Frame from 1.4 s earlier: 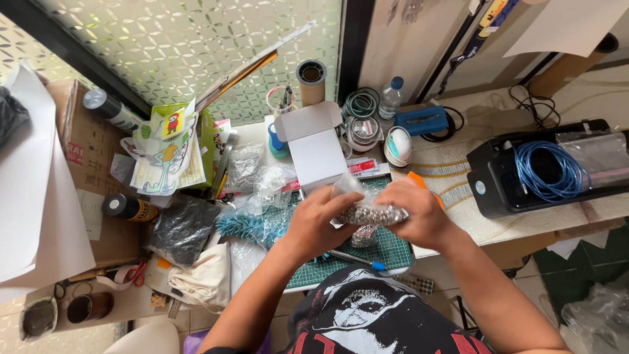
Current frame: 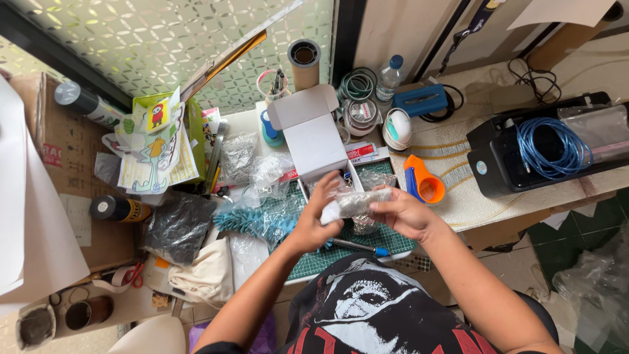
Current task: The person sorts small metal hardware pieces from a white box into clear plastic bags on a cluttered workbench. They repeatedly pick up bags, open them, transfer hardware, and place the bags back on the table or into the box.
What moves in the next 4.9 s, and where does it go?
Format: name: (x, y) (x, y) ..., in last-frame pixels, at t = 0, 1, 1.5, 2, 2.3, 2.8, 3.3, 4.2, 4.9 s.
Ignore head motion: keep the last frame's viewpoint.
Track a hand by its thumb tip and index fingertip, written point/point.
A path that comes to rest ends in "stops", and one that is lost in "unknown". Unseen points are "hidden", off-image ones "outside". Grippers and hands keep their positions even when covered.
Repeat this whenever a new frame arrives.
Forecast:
clear plastic bag of metal hardware: (358, 204) (321, 177) stops
small clear bag of shiny metal pieces: (365, 224) (365, 224) (365, 224) (365, 223) (366, 225) (342, 195) (341, 196) (339, 204) (342, 200)
left hand: (346, 221)/(342, 183) (319, 202)/(321, 190) (338, 223)/(342, 205) (355, 230)/(353, 229) (353, 235)/(351, 233) (333, 210)/(331, 207) (329, 197)/(330, 194) (329, 209)/(328, 206) (344, 201)/(338, 198)
right hand: (373, 204)/(369, 192) (331, 178)/(332, 176) (371, 202)/(363, 190) (381, 224)/(380, 217) (383, 224)/(382, 220) (358, 198)/(357, 195) (354, 208)/(354, 205) (353, 212)/(352, 209) (345, 197)/(350, 195)

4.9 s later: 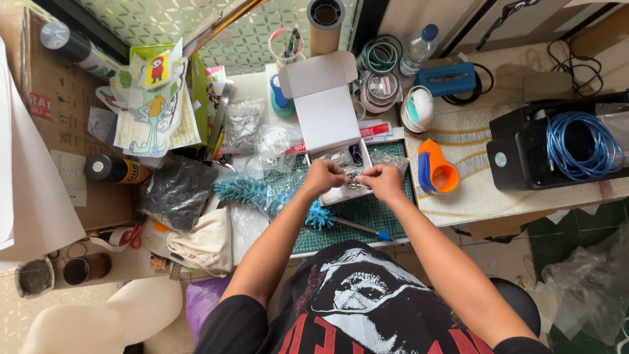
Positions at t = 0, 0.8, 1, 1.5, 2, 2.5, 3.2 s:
small clear bag of shiny metal pieces: (351, 179) (349, 163) stops
left hand: (352, 179)/(346, 176) (341, 175)/(343, 174) (340, 175)/(347, 169) (344, 179)/(353, 167) (342, 174)/(343, 171) (348, 174)/(343, 170) (336, 163)/(341, 165)
right hand: (353, 175)/(359, 174) (357, 174)/(351, 167) (355, 172)/(356, 167) (358, 172)/(354, 169) (354, 172)/(352, 169) stops

